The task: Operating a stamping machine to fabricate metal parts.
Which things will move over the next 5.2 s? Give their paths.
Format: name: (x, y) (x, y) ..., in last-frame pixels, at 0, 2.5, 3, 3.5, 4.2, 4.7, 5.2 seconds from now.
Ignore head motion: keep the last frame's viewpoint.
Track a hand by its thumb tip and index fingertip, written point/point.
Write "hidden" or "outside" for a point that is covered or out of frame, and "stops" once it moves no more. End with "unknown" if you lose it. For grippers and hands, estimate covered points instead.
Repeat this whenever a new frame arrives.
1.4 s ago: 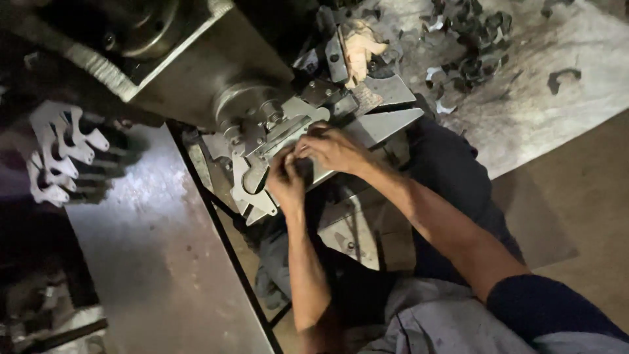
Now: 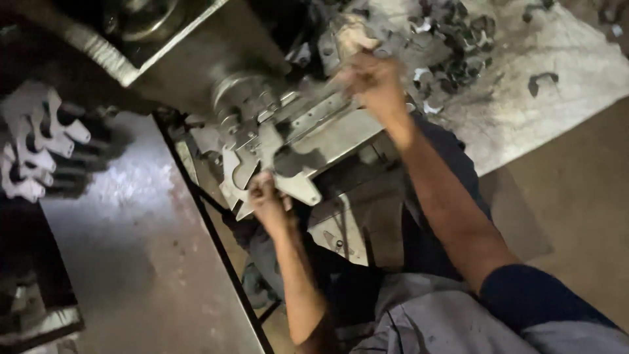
flat forked metal bracket: (277, 172) hidden (272, 150) (284, 117) (289, 121) (318, 85) hidden
flat forked metal bracket: hidden hidden hidden (235, 167) (223, 182) (259, 169) (261, 150)
left hand: (262, 175)/(264, 179) (271, 143)/(268, 138) (271, 166)/(271, 160) (237, 172)/(219, 177) (220, 191)/(216, 199) (253, 180)/(253, 182) (258, 152)/(260, 159)
right hand: (342, 79)/(339, 71) (287, 147)/(279, 138) (285, 150)/(277, 142) (302, 140)/(295, 136) (295, 145)/(289, 111) (341, 71)/(336, 68) (283, 169)/(287, 176)

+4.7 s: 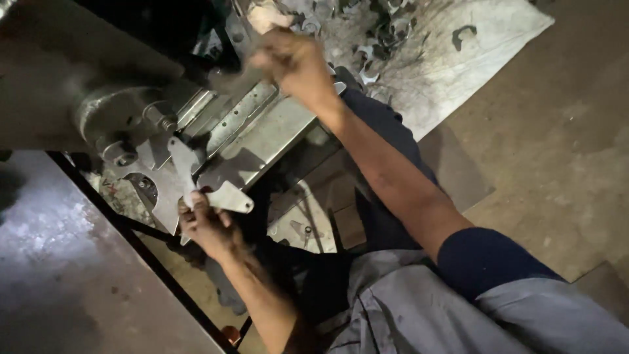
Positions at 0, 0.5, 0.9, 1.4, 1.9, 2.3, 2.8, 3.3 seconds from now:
flat forked metal bracket: (197, 182) (195, 161) (199, 164) (198, 164) (201, 156) (202, 178) (207, 125) (214, 140)
left hand: (193, 195)/(195, 196) (192, 163)/(198, 170) (193, 179)/(199, 184) (193, 187)/(190, 188) (201, 177)/(176, 160) (191, 178)/(193, 170) (212, 178)/(212, 171) (205, 184)/(206, 180)
right hand: (254, 59)/(249, 56) (224, 175)/(231, 181) (222, 169)/(229, 177) (213, 167)/(222, 179) (221, 152)/(223, 159) (227, 167)/(214, 171) (239, 144)/(230, 142) (234, 120)/(222, 110)

